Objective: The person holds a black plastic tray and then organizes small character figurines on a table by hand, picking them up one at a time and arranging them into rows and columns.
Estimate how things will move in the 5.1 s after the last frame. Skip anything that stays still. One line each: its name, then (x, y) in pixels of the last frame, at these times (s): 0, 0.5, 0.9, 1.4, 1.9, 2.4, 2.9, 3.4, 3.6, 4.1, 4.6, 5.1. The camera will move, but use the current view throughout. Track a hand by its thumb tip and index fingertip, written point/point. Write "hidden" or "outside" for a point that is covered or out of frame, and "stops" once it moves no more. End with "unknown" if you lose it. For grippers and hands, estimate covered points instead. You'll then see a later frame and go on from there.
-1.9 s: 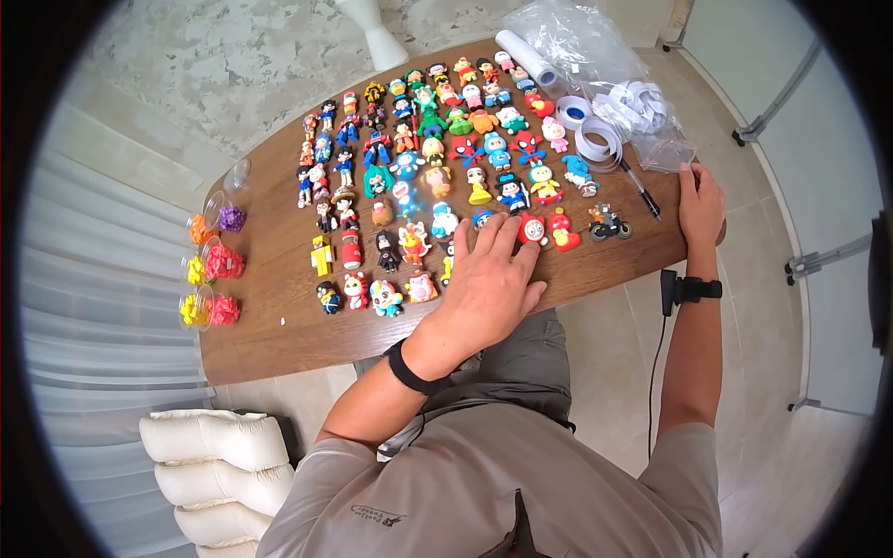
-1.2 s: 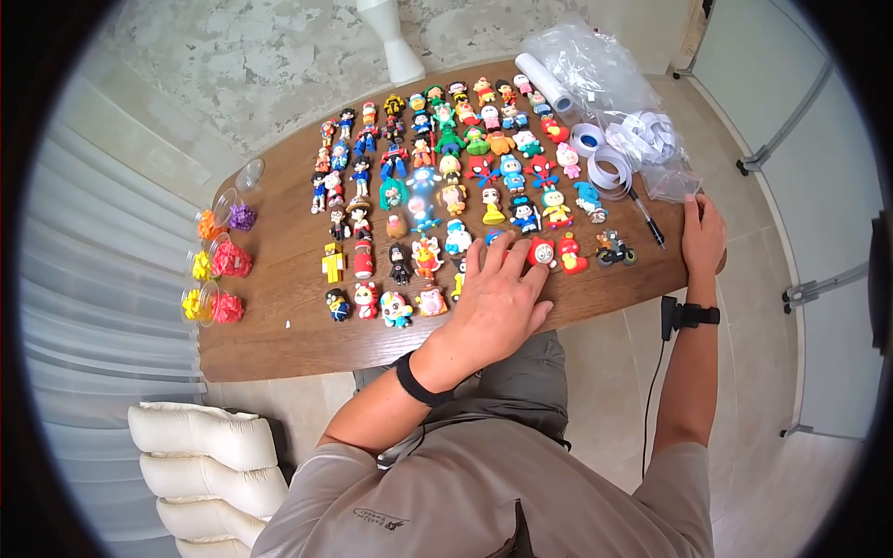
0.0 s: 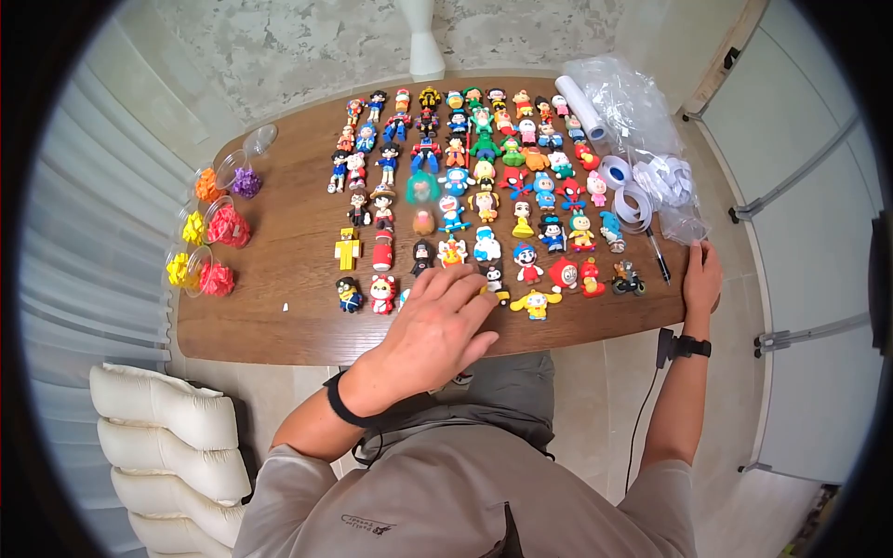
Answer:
left hand: (488, 337)/(494, 299) (439, 243)/(447, 219) (468, 173)/(470, 160) (483, 176)/(491, 157) (495, 207)/(490, 188) (501, 194)/(500, 177) (506, 180)/(519, 163) (514, 182)/(523, 168) (527, 208)/(532, 195) (528, 198)/(527, 187) (530, 156)/(526, 151) (534, 159)/(531, 146)

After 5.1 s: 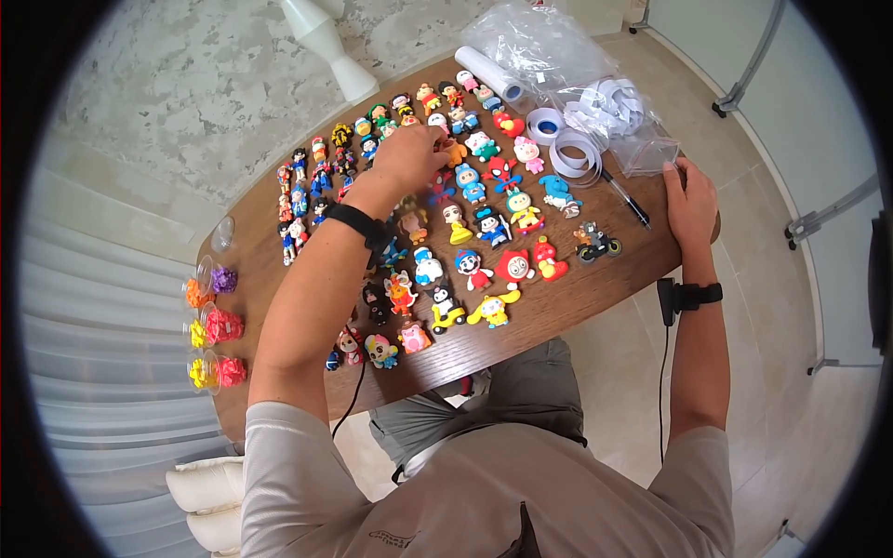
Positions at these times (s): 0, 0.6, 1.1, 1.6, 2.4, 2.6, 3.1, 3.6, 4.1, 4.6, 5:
left hand: (446, 156)/(441, 142) (454, 150)/(449, 140) (483, 162)/(475, 154) (473, 162)/(473, 143) (421, 175)/(420, 159) (365, 166)/(364, 158) (366, 153)/(377, 125) (371, 155)/(388, 124) (321, 139)/(325, 123) (330, 132)/(331, 119) (345, 147)/(332, 150)

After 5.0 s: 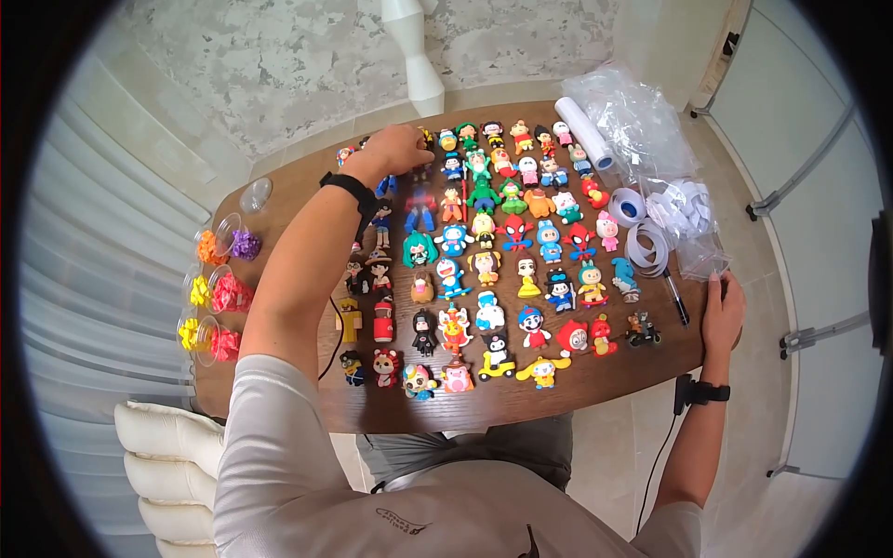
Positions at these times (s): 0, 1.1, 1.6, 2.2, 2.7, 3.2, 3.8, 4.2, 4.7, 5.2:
left hand: (428, 157)/(412, 153) (418, 144)/(416, 127) (390, 138)/(389, 124) (383, 135)/(384, 123) (364, 148)/(365, 137) (343, 151)/(341, 137) (348, 164)/(334, 163) (348, 183)/(332, 193) (371, 185)/(351, 188) (341, 197)/(326, 202)

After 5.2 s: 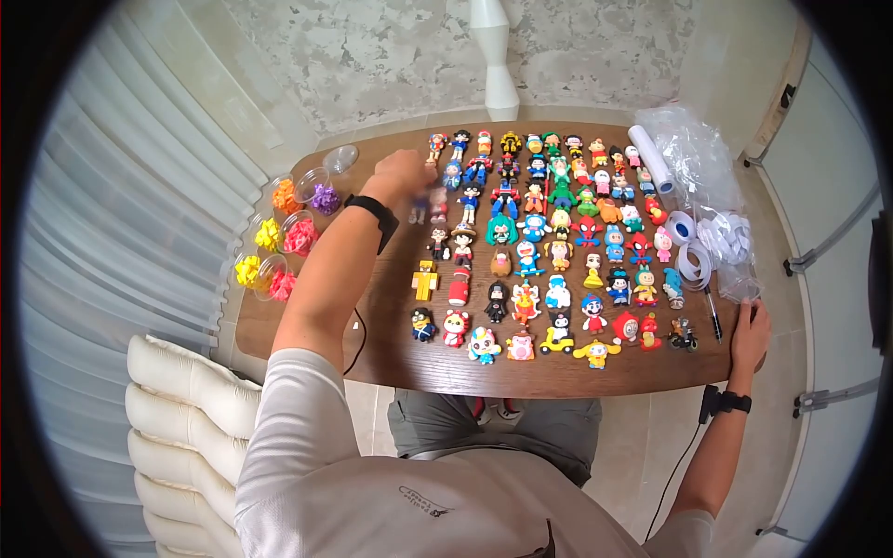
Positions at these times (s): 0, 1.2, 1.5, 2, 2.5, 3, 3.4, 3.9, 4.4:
left hand: (435, 172)/(417, 175) (412, 237)/(402, 241) (418, 253)/(408, 260) (428, 287)/(399, 294) (413, 295)/(387, 301) (408, 292)/(389, 299) (409, 292)/(391, 299) (414, 292)/(395, 298) (416, 291)/(400, 297)

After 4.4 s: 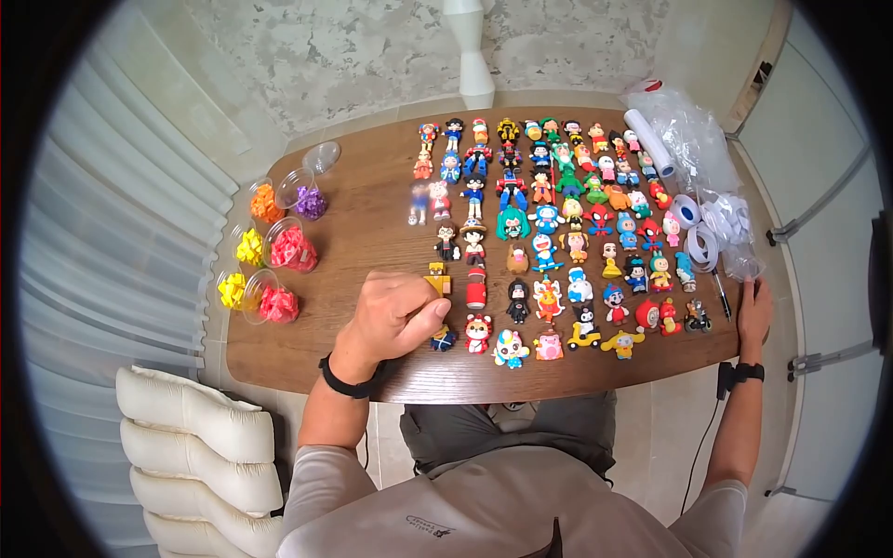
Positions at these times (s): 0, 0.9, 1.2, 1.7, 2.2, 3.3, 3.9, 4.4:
left hand: (446, 303)/(427, 311) (443, 300)/(427, 310) (444, 300)/(428, 310) (443, 298)/(425, 309) (439, 290)/(431, 299) stops

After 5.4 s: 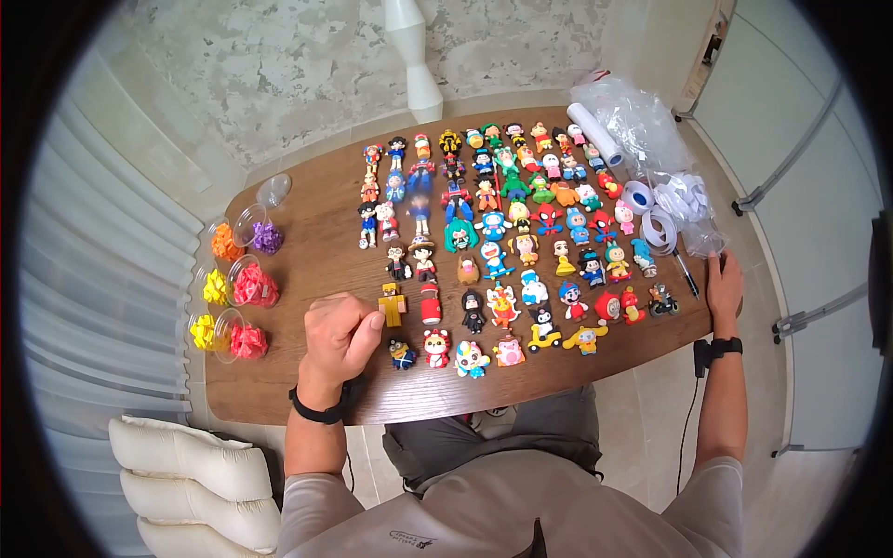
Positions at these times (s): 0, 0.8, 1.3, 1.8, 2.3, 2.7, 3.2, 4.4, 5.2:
left hand: (381, 313)/(372, 325) (382, 313)/(372, 324) (382, 312)/(372, 323) (419, 303)/(405, 312) (566, 196)/(559, 191) (588, 160)/(592, 155) (595, 165)/(605, 158) (575, 153)/(581, 145) (333, 234)/(328, 237)

